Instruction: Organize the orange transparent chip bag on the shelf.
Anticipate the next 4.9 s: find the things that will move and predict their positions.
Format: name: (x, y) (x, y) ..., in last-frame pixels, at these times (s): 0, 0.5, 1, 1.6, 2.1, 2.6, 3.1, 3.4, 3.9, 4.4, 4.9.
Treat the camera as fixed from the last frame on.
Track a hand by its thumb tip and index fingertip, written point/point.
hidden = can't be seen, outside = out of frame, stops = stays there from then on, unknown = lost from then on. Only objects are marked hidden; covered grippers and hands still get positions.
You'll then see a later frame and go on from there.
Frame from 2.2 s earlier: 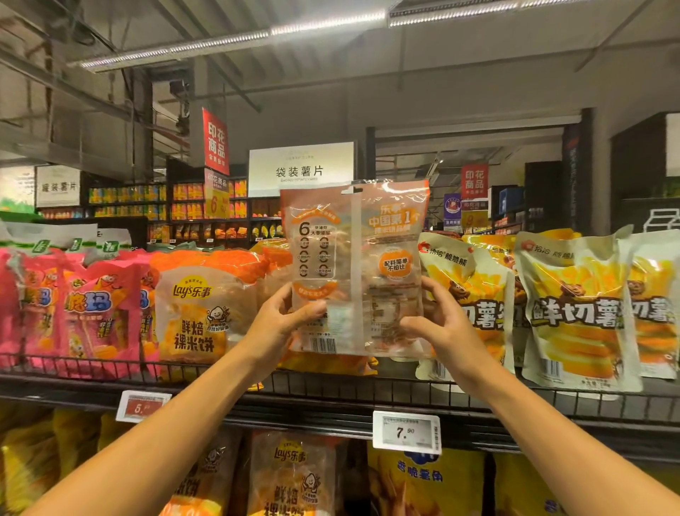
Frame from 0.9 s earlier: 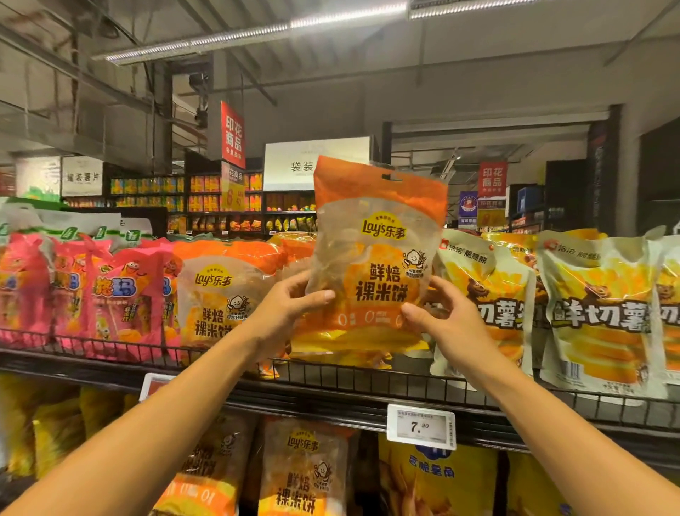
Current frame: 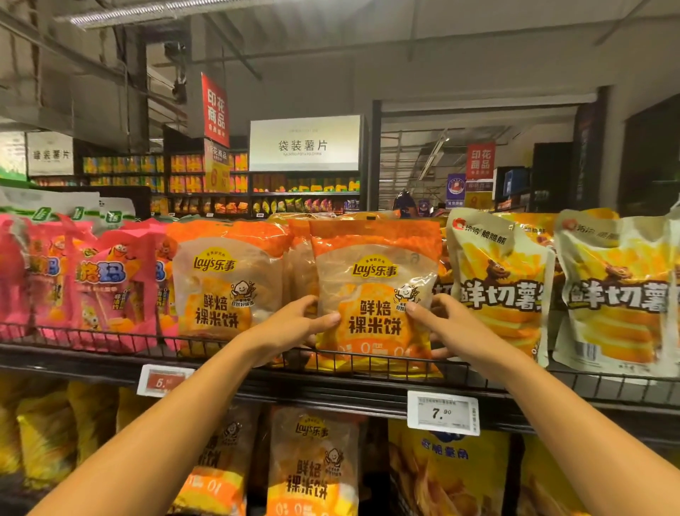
orange transparent Lay's rice cracker bag: (225, 287) (225, 287) (225, 287) (225, 287) (225, 287) (233, 287) (228, 250) (234, 262) stops
left hand: (340, 316)/(328, 300) (342, 312)/(324, 294) (328, 333)/(307, 305) (275, 354)/(282, 331) (170, 316)/(169, 295) (195, 329)/(202, 302) (185, 293)/(208, 265) (189, 298)/(220, 283) (183, 306)/(208, 276) (173, 301)/(207, 276) (166, 288)/(208, 282)
right hand: (406, 304)/(411, 305) (399, 311)/(421, 296) (406, 319)/(432, 294) (413, 304)/(436, 271) (251, 314)/(283, 274) (230, 316)/(266, 286) (237, 258)/(257, 243) (246, 272)/(268, 260) (222, 307)/(267, 262) (229, 304)/(268, 266) (250, 292)/(266, 268)

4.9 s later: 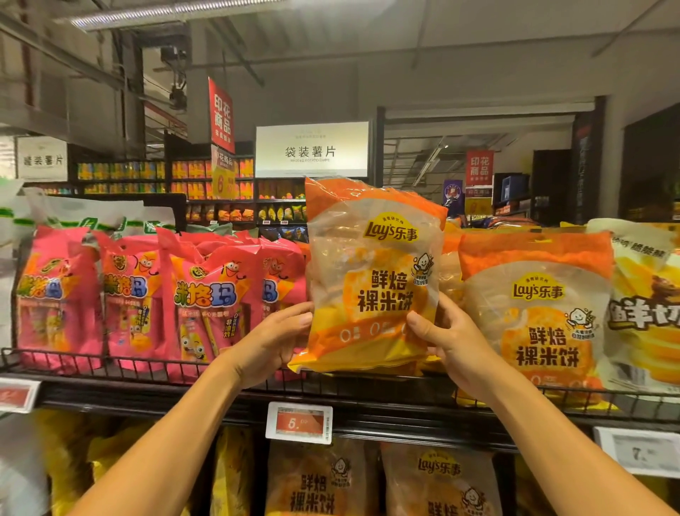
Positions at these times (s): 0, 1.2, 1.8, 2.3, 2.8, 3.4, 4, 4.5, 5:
orange transparent Lay's rice cracker bag: (374, 277) (355, 257) (346, 277) (344, 286) (390, 288) (389, 294) (385, 275) (404, 249) (397, 251)
left hand: (321, 315)/(339, 304) (321, 291)/(321, 274) (311, 297)/(336, 288) (306, 292)/(321, 274) (329, 314)/(325, 276) (327, 319)/(338, 307) (336, 264)/(341, 277) (325, 207)/(363, 249) (334, 224)/(355, 223)
right hand: (410, 317)/(404, 287) (392, 293)/(404, 258) (382, 312)/(371, 266) (385, 327)/(378, 278) (395, 351)/(386, 300) (411, 333)/(411, 299) (450, 265)/(418, 270) (462, 258)/(451, 238) (470, 238)/(437, 238)

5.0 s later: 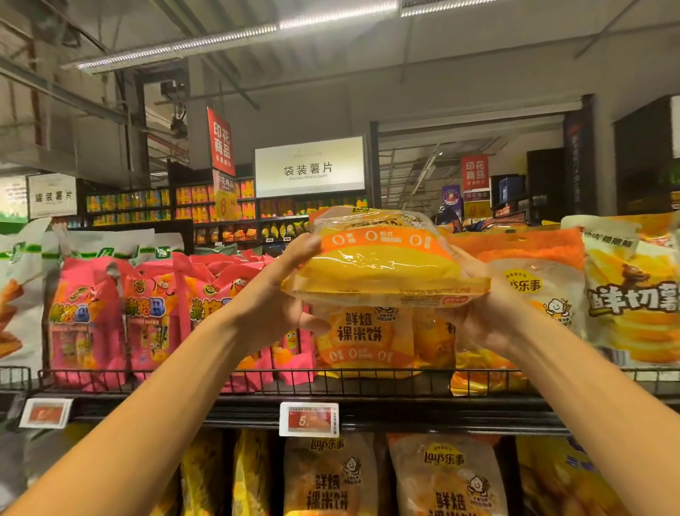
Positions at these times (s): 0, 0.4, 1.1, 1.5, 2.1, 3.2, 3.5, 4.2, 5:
orange transparent Lay's rice cracker bag: (382, 259) (384, 264) (368, 266) (341, 269) (348, 287) (344, 292) (344, 288) (371, 264) (374, 275)
left hand: (324, 240)/(344, 237) (332, 267)/(332, 234) (370, 262)/(373, 250) (342, 285)/(353, 259) (319, 306)/(337, 290) (308, 323)/(323, 296) (308, 310)/(325, 290) (360, 265)/(375, 249) (333, 294)/(327, 279)
right hand: (443, 243)/(416, 245) (438, 250)/(416, 243) (378, 289)/(374, 244) (380, 293)/(366, 259) (404, 313)/(402, 284) (390, 331)/(389, 291) (392, 325)/(396, 286) (361, 309)/(386, 245) (397, 295)/(404, 261)

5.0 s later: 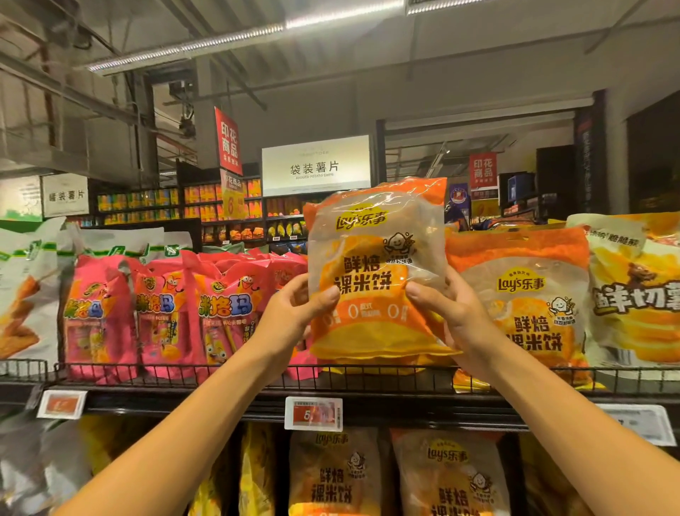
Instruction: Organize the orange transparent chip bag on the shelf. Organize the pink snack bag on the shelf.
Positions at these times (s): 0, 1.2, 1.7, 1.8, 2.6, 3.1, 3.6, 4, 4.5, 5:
orange transparent Lay's rice cracker bag: (377, 272) (372, 313) (369, 314) stops
pink snack bag: (228, 314) (228, 314) (228, 314) (228, 314) (228, 314) (228, 314) (233, 313) (228, 305) (204, 308) (193, 290)
left hand: (337, 291)/(331, 276) (342, 329)/(334, 306) (340, 330)/(332, 308) (340, 329)/(331, 307) (250, 339)/(257, 323) (161, 347)/(167, 337) (215, 334)/(198, 312) (212, 332)/(205, 301) (200, 339)/(162, 284) (177, 323)/(170, 279)
right hand: (400, 292)/(407, 259) (400, 335)/(402, 315) (393, 325)/(402, 309) (393, 326)/(404, 311) (315, 311)/(324, 284) (233, 324)/(269, 305) (239, 344)/(262, 327) (236, 342)/(248, 324) (225, 340)/(228, 318) (182, 324)/(225, 298)

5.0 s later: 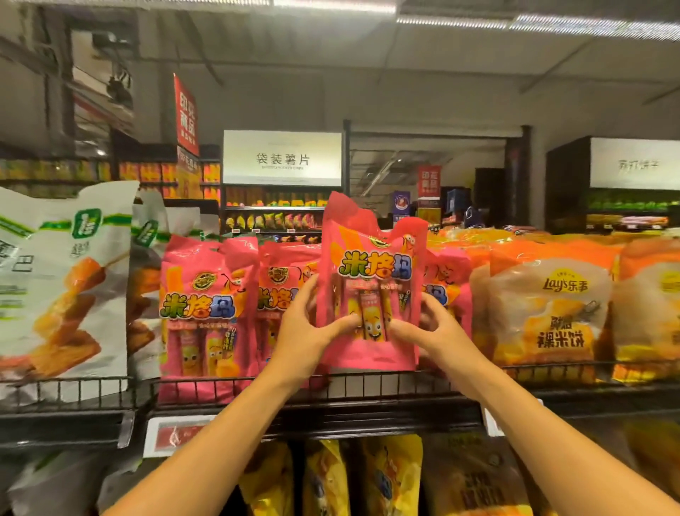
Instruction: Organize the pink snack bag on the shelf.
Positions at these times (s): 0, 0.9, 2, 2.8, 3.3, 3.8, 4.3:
pink snack bag: (372, 285) (371, 295) (379, 294) (393, 273) (394, 270) (392, 272) (399, 273)
left hand: (361, 325)/(326, 271) (356, 350)/(335, 302) (357, 362)/(349, 311) (416, 340)/(385, 321) (406, 339)/(379, 310) (387, 321)/(364, 293) (390, 301)/(386, 283)
right hand: (390, 326)/(394, 296) (394, 331)/(382, 310) (399, 340)/(393, 306) (411, 306)/(394, 293) (419, 312)/(416, 283) (413, 312)/(436, 283) (398, 318)/(431, 272)

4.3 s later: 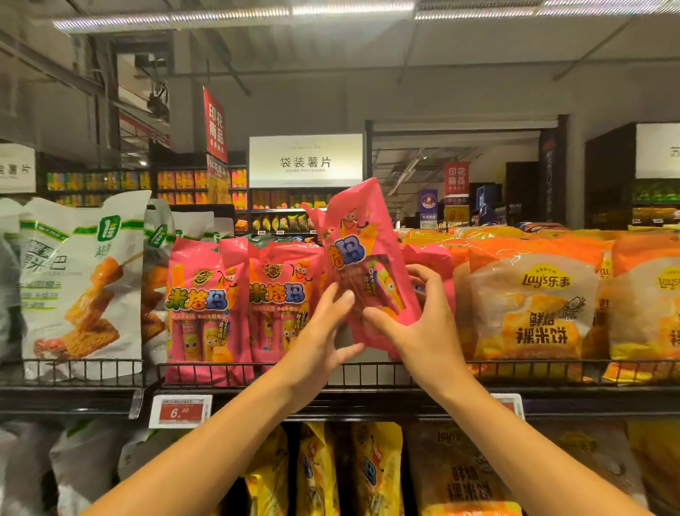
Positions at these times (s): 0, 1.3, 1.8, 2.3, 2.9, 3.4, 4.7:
pink snack bag: (367, 268) (362, 292) (359, 289) (362, 293) (360, 290) (353, 287) (384, 276)
left hand: (351, 294)/(359, 278) (382, 304)/(372, 289) (350, 294)/(349, 272) (339, 295)/(343, 293) (339, 302)/(337, 289) (325, 303)/(348, 300) (358, 298)/(345, 279)
right hand: (363, 310)/(398, 267) (385, 311)/(381, 289) (389, 309)/(394, 282) (372, 321)/(402, 278) (367, 324)/(376, 276) (341, 334)/(368, 276) (398, 303)/(416, 273)

